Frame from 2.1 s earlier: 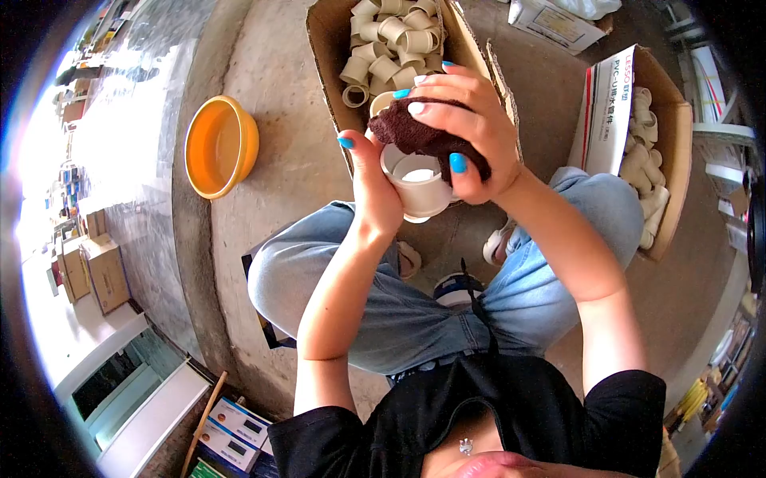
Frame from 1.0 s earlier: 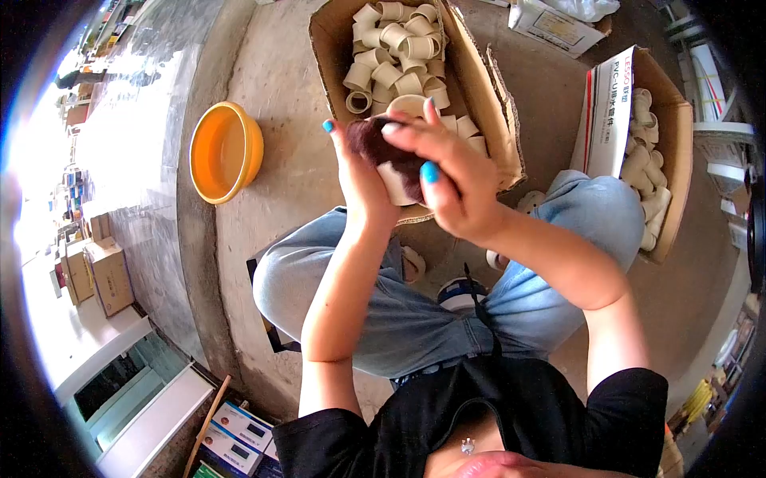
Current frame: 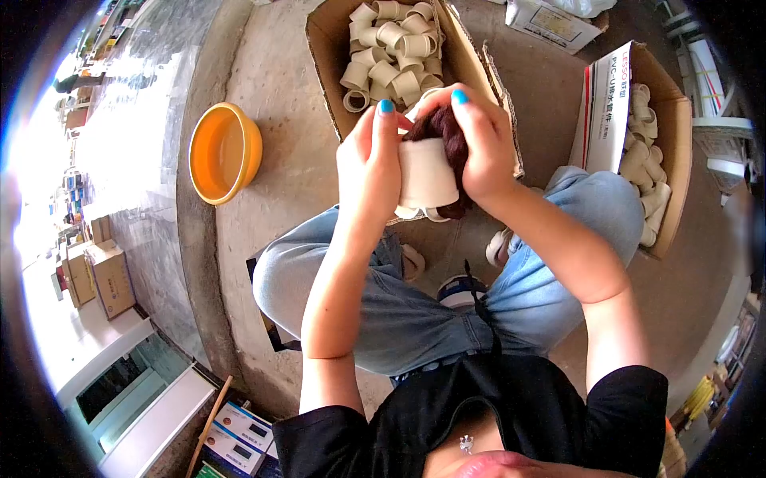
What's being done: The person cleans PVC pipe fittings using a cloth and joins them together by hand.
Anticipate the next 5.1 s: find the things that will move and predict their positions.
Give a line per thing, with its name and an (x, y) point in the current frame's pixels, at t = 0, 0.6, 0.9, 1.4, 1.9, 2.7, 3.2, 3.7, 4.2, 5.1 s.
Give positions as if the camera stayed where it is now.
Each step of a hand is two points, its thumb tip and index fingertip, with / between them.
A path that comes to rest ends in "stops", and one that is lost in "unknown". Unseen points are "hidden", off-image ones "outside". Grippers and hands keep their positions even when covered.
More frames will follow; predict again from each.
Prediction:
dark brown cloth: (450, 141) (466, 122) (504, 100) (467, 117) (482, 116) (482, 149) (476, 125) (465, 150) (488, 129) (478, 138)
bunch of white PVC couplings: (425, 176) (435, 184) (422, 146) (418, 131) (425, 138) (432, 145) (427, 134) (422, 126) (438, 128) (431, 137)
left hand: (388, 107)/(399, 125) (402, 173)/(435, 131) (402, 151)/(389, 92) (429, 153)/(407, 97) (431, 130)/(421, 110) (442, 171)/(428, 120) (430, 153)/(429, 82) (417, 167)/(414, 98) (398, 142)/(429, 104) (412, 160)/(430, 110)
right hand: (458, 99)/(424, 115) (456, 73)/(439, 79) (519, 124)/(494, 58) (460, 127)/(449, 101) (477, 135)/(462, 95) (456, 144)/(436, 129) (449, 151)/(443, 135) (458, 168)/(450, 122) (454, 149)/(459, 152) (448, 169)/(449, 155)

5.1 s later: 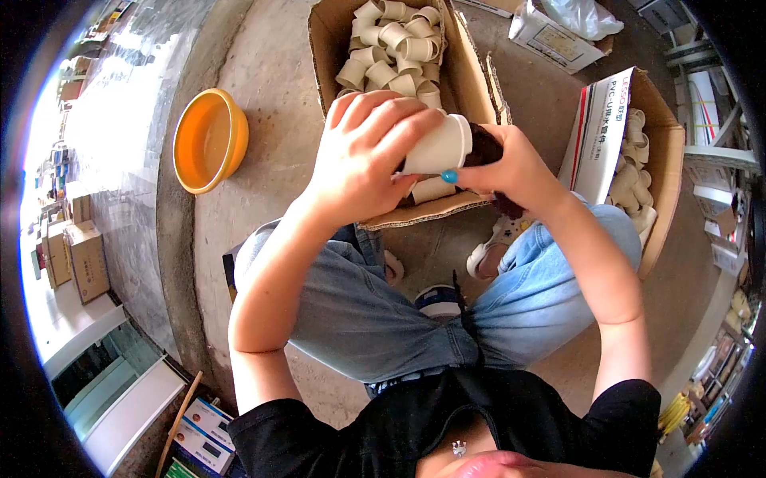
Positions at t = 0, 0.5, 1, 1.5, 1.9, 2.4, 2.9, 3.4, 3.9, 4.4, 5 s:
dark brown cloth: (483, 149) (493, 157) (486, 152) (475, 180) (478, 171) (504, 151) (468, 187) (515, 145) (489, 166) (497, 163) (495, 158)
bunch of white PVC couplings: (436, 143) (442, 127) (438, 140) (442, 139) (436, 146) (448, 132) (434, 149) (457, 134) (436, 135) (442, 139) (439, 128)
left hand: (412, 166)/(440, 115) (431, 168)/(426, 92) (404, 163)/(433, 114) (423, 186)/(431, 99) (407, 169)/(427, 109) (431, 178)/(430, 88) (403, 173)/(431, 117) (446, 169)/(437, 81) (411, 169)/(418, 94) (399, 139)/(439, 119) (416, 173)/(412, 96)
right hand: (450, 178)/(450, 164) (458, 181)/(474, 139) (450, 179)/(452, 157) (464, 198)/(469, 169) (450, 190)/(455, 158) (469, 177)/(478, 152) (459, 196)/(458, 169) (491, 144)/(478, 150) (465, 174)/(472, 139) (469, 156)/(456, 151) (466, 174)/(474, 136)

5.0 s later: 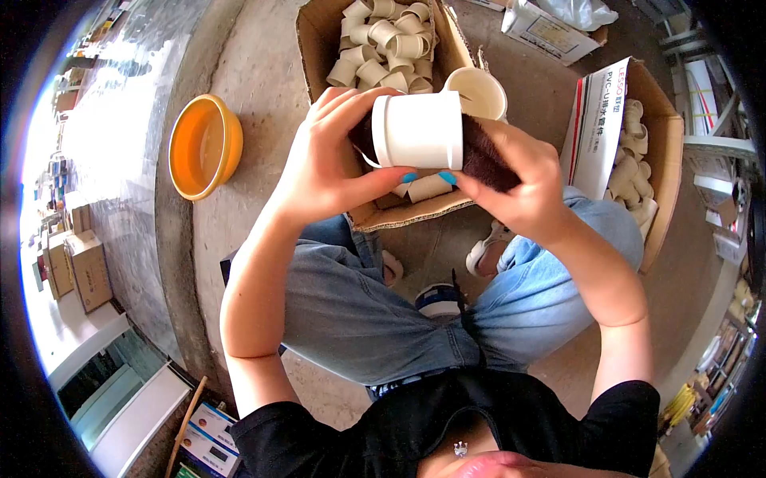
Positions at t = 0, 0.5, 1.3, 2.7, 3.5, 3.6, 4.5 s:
dark brown cloth: (483, 158) (515, 187) (482, 182) (411, 121) (459, 91) (461, 88) (494, 78)
bunch of white PVC couplings: (424, 128) (446, 150) (432, 157) (458, 122) (453, 135) (454, 132) (395, 145)
left hand: (402, 176)/(394, 96) (418, 167)/(429, 127) (421, 194)/(429, 122) (420, 170)/(326, 45) (432, 205)/(426, 124) (432, 202)/(431, 125) (304, 109)/(382, 104)
right hand: (453, 176)/(460, 135) (483, 120)/(455, 139) (461, 186)/(452, 146) (488, 129)/(482, 133) (537, 61)/(520, 75) (537, 63)/(534, 75) (534, 61)/(508, 58)

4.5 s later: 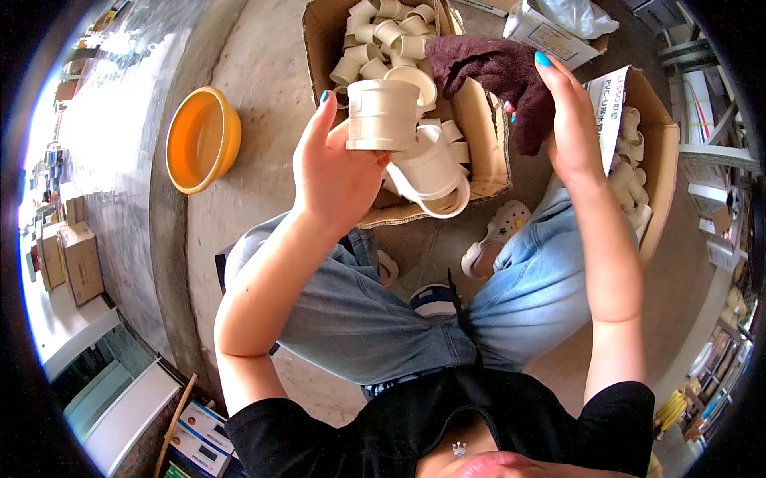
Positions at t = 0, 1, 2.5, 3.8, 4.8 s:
dark brown cloth: (503, 78) (454, 195) (450, 146) (394, 154) (393, 162)
bunch of white PVC couplings: (405, 137) (422, 148) (416, 131) (433, 156) (431, 154)
left hand: (316, 97)/(393, 97) (393, 123)/(431, 142) (428, 180)/(428, 112) (372, 102)/(412, 106) (382, 92)/(421, 107)
right hand: (541, 63)/(517, 60) (437, 126)/(442, 104) (426, 144)/(435, 115) (446, 122)/(439, 121) (440, 121)/(436, 114)

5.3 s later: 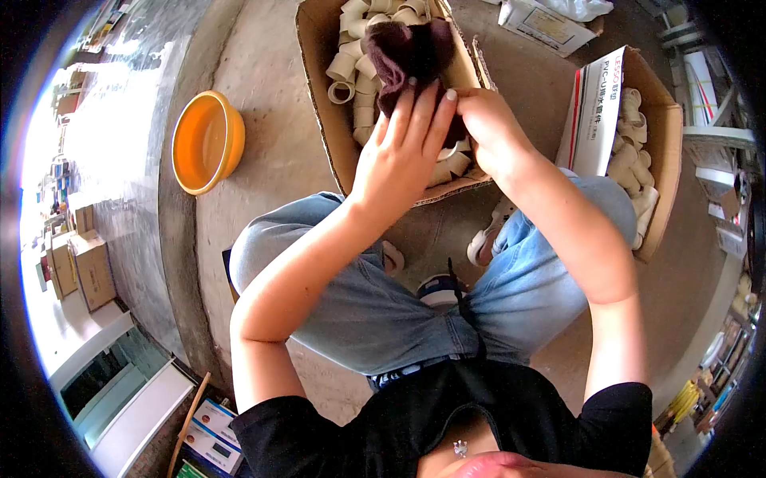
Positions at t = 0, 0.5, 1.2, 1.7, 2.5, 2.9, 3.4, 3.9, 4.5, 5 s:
dark brown cloth: (409, 62) (382, 133) (366, 80) (372, 162) (378, 139) (392, 145) (379, 144) (410, 129) (414, 161) (396, 109)
bunch of white PVC couplings: (452, 146) (414, 111) (422, 112) (408, 145) (411, 115) (434, 108) (417, 106) (437, 127) (441, 131) (438, 121)
left hand: (429, 146)/(445, 93) (410, 163)/(395, 98) (393, 119)/(399, 81) (393, 203)/(416, 122) (406, 171)/(374, 54) (424, 170)/(364, 51) (415, 138)/(375, 80) (410, 140)/(413, 113) (432, 161)/(417, 99) (408, 137)/(411, 111)
right hand: (446, 100)/(429, 97) (417, 137)/(409, 124) (410, 150)/(393, 128) (415, 198)/(400, 182) (470, 117)/(408, 76) (414, 167)/(391, 118) (441, 111)/(450, 124) (438, 142)/(448, 141) (449, 119)/(463, 111) (424, 155)/(440, 175)

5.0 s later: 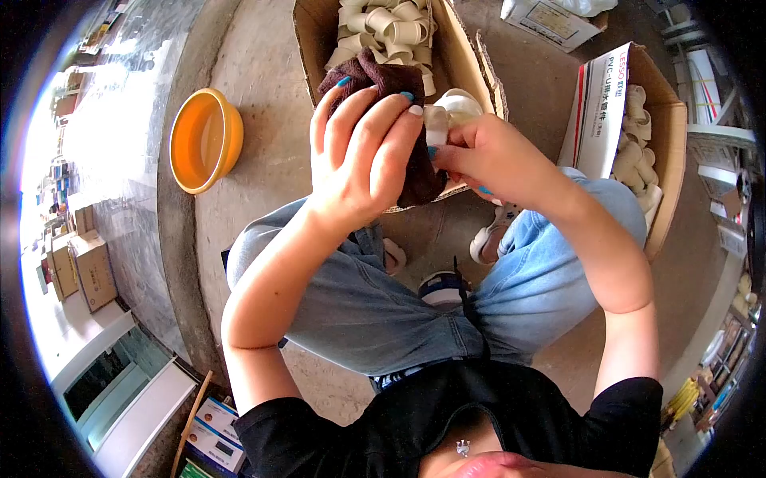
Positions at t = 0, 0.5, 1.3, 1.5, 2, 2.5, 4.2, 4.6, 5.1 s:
dark brown cloth: (401, 108) (408, 178) (414, 160) (410, 171) (413, 160) (417, 154) (345, 119) (281, 119) (389, 156)
bunch of white PVC couplings: (445, 119) (448, 138) (436, 122) (435, 124) (436, 123) (436, 122) (406, 152) (423, 119) (430, 140)
left hand: (413, 137)/(417, 109) (419, 175)/(433, 124) (412, 149)/(414, 107) (417, 160)/(417, 109) (414, 150)/(412, 100) (418, 153)/(415, 109) (407, 133)/(383, 67) (326, 109)/(297, 54) (71, 221)/outside
right hand: (429, 156)/(446, 177) (452, 157)/(468, 152) (423, 159)/(443, 172) (431, 159)/(444, 160) (427, 131)/(447, 136) (426, 157)/(447, 175) (402, 150)/(406, 92) (433, 103)/(455, 54) (446, 73)/(478, 45)

